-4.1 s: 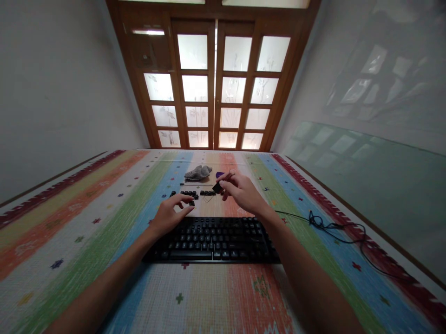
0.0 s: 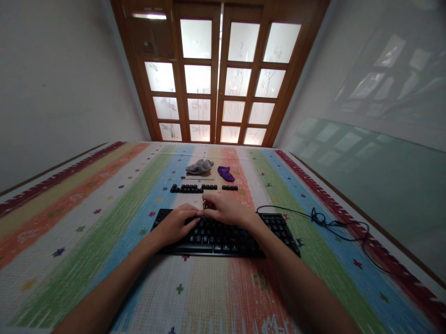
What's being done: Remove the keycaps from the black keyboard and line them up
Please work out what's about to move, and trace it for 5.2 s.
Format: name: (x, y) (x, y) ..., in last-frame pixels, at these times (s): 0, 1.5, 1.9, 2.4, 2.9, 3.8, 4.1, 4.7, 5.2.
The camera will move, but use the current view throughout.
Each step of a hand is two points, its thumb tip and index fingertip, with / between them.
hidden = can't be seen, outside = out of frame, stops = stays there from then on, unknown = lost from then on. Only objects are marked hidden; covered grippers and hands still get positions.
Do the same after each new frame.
black-handled wire keycap puller: (205, 204) (208, 201) (210, 202) (211, 194) (211, 196) (232, 183) (232, 184) (227, 192) (229, 192)
left hand: (200, 219)/(206, 219) (200, 221)/(205, 222) (200, 221)/(204, 223) (205, 220)/(205, 200) (202, 215)/(202, 205) (205, 199)/(208, 200) (208, 195)/(210, 199) stops
right hand: (201, 212)/(206, 211) (205, 199)/(210, 207) (207, 193)/(212, 203) (210, 185)/(213, 195) (211, 186)/(212, 197) (231, 172)/(234, 184) (231, 174)/(234, 186) (223, 183)/(233, 193) (225, 181)/(234, 192)

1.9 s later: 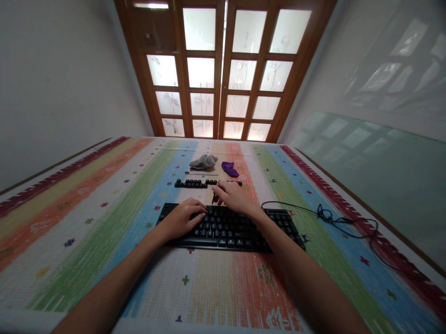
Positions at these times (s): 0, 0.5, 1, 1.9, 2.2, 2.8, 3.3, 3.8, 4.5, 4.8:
black-handled wire keycap puller: (215, 197) (216, 188) (216, 190) (238, 177) (238, 179) (232, 187) (235, 187) (234, 187) (228, 194) (222, 201)
black keycap: (210, 209) (207, 204) (205, 205) hidden hidden hidden hidden hidden hidden (209, 187)
left hand: (205, 215)/(209, 217) (210, 215)/(209, 195) (207, 209)/(206, 200) (209, 194)/(212, 196) (212, 190)/(214, 194) (211, 188)/(213, 190) (211, 189)/(214, 191) (210, 188)/(213, 189) (207, 196)/(211, 195) (204, 210)/(213, 210)
right hand: (212, 188)/(216, 198) (216, 180)/(218, 190) (216, 181)/(217, 191) (237, 166)/(240, 178) (237, 168)/(240, 181) (228, 177)/(238, 188) (231, 176)/(240, 187) (230, 177)/(239, 187) (224, 189)/(228, 196) (219, 200)/(219, 203)

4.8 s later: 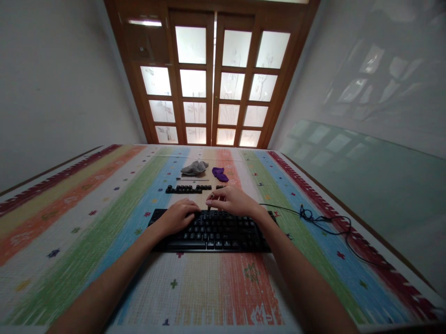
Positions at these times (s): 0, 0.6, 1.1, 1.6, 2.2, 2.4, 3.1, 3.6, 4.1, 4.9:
black-handled wire keycap puller: (210, 205) (215, 208) (202, 206) (203, 201) (207, 201) (205, 198) (207, 197) (207, 194) (214, 182) (229, 171)
black keycap: hidden hidden hidden (204, 213) (204, 213) (203, 210) (202, 213) (199, 207) (201, 203) hidden
left hand: (194, 214)/(203, 215) (193, 217)/(201, 215) (195, 217)/(204, 215) (195, 217)/(202, 216) (197, 215)/(202, 214) (198, 215)/(203, 200) (203, 218)/(204, 200) (200, 208)/(199, 203) (204, 206)/(208, 203) (205, 197)/(205, 201)
right hand: (206, 204)/(207, 206) (214, 206)/(215, 210) (198, 210)/(202, 211) (199, 200)/(205, 204) (202, 195)/(207, 200) (201, 193)/(207, 197) (205, 189)/(208, 192) (205, 186)/(210, 189) (214, 173)/(218, 177) (231, 160)/(235, 166)

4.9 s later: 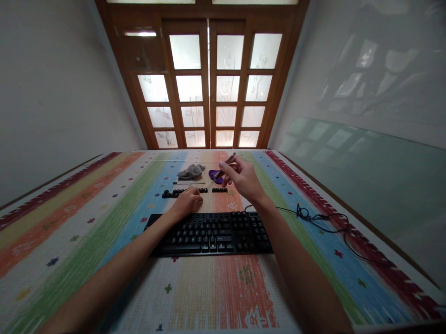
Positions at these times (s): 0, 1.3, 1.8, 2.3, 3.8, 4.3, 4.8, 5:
black-handled wire keycap puller: (219, 173) (218, 175) (216, 178) (210, 203) (218, 210) (207, 212) (202, 205) (205, 204)
left hand: (201, 200)/(201, 204) (201, 196)/(201, 196) (200, 196)/(201, 195) (197, 202)/(198, 199) (200, 226)/(201, 225) stops
right hand: (219, 163)/(225, 168) (217, 165)/(223, 170) (214, 170)/(220, 175) (204, 204)/(211, 201) (214, 217)/(221, 211) (201, 217)/(209, 213) (198, 209)/(203, 208) (200, 205)/(205, 205)

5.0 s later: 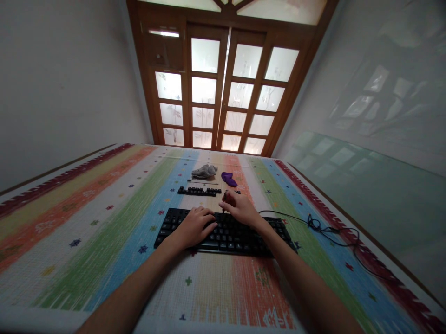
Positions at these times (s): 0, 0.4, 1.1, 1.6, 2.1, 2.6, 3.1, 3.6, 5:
black-handled wire keycap puller: (224, 204) (225, 204) (230, 206) (234, 207) (233, 208) (232, 206) (241, 202) (251, 199) (251, 199)
black keycap: (222, 216) (222, 216) (223, 213) (222, 214) (223, 215) (222, 212) (220, 207) (221, 202) hidden
left hand: (217, 225)/(217, 224) (217, 226)/(217, 224) (226, 224)/(228, 206) (227, 225)/(226, 210) (225, 221)/(220, 212) (223, 212)/(222, 211) (220, 207)/(222, 207) (219, 206)/(222, 204) (218, 196)/(219, 197)
right hand: (219, 204)/(223, 205) (221, 201)/(224, 204) (231, 200)/(232, 201) (239, 201)/(236, 202) (239, 204)/(239, 207) (237, 204)/(237, 206) (246, 197)/(246, 202) (257, 193)/(257, 199) (256, 194)/(257, 200)

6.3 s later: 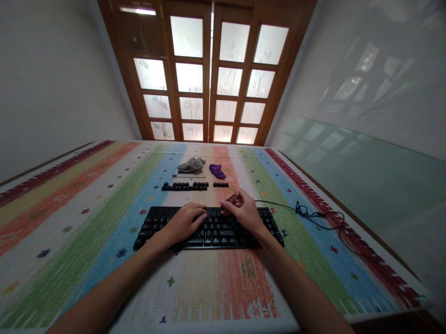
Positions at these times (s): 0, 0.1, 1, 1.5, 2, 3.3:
black-handled wire keycap puller: (225, 205) (225, 205) (214, 204) (216, 201) (219, 202) (237, 192)
black keycap: hidden hidden hidden (214, 212) (213, 211) (208, 196)
left hand: (206, 216)/(209, 217) (206, 217)/(210, 217) (207, 219)/(211, 218) (207, 219)/(210, 217) (212, 224)/(213, 204) (209, 201)/(211, 199)
right hand: (221, 203)/(231, 200) (220, 203)/(228, 197) (209, 206)/(211, 204) (211, 197)/(213, 199) (217, 198)/(217, 198) (236, 187)/(236, 188)

